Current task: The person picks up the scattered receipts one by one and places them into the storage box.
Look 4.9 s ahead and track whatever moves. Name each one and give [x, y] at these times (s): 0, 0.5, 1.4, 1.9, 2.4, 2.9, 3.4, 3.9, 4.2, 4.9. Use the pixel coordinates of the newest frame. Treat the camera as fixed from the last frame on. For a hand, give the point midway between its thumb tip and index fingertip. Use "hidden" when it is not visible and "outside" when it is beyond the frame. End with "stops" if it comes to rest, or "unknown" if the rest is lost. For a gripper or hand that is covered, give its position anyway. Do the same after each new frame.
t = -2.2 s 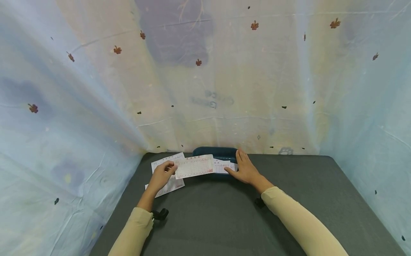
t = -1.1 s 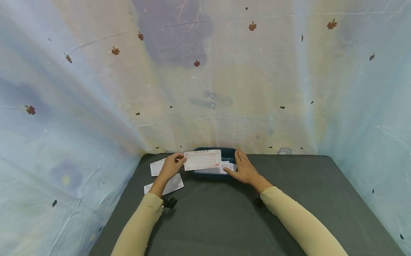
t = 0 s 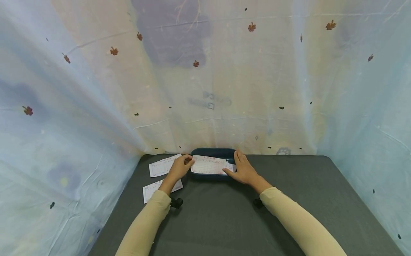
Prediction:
left hand: [192, 161] [191, 160] [183, 162] [172, 168] [162, 174] [152, 181] [147, 187] [145, 190] [146, 190] [147, 191]

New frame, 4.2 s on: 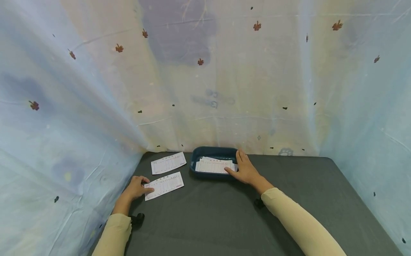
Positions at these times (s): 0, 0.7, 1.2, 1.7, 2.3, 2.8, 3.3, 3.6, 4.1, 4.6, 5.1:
white paper receipt: [164, 186] [166, 186] [167, 184] [165, 180] [163, 173] [165, 166] [176, 160] [182, 160] [191, 157] [198, 157] [205, 158]
left hand: [147, 188] [149, 189] [151, 186] [149, 177] [145, 170] [144, 163] [155, 158] [161, 157] [171, 155] [179, 154] [187, 154]

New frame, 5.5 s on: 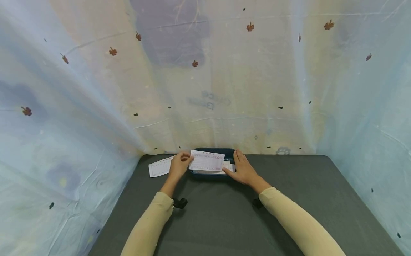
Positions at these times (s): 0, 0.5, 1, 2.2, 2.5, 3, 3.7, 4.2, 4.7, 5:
left hand: [190, 157] [193, 159] [194, 160] [172, 160] [164, 162] [155, 164] [150, 167] stops

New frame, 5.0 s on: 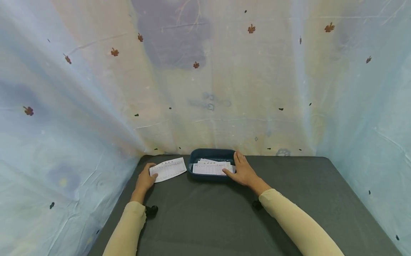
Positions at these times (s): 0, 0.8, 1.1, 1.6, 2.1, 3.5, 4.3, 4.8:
white paper receipt: [168, 169] [165, 168] [162, 165] [163, 160] [172, 157] [202, 158] [209, 161] [210, 163]
left hand: [152, 170] [143, 169] [139, 166] [139, 162] [149, 158] [182, 154] [191, 155] [193, 157]

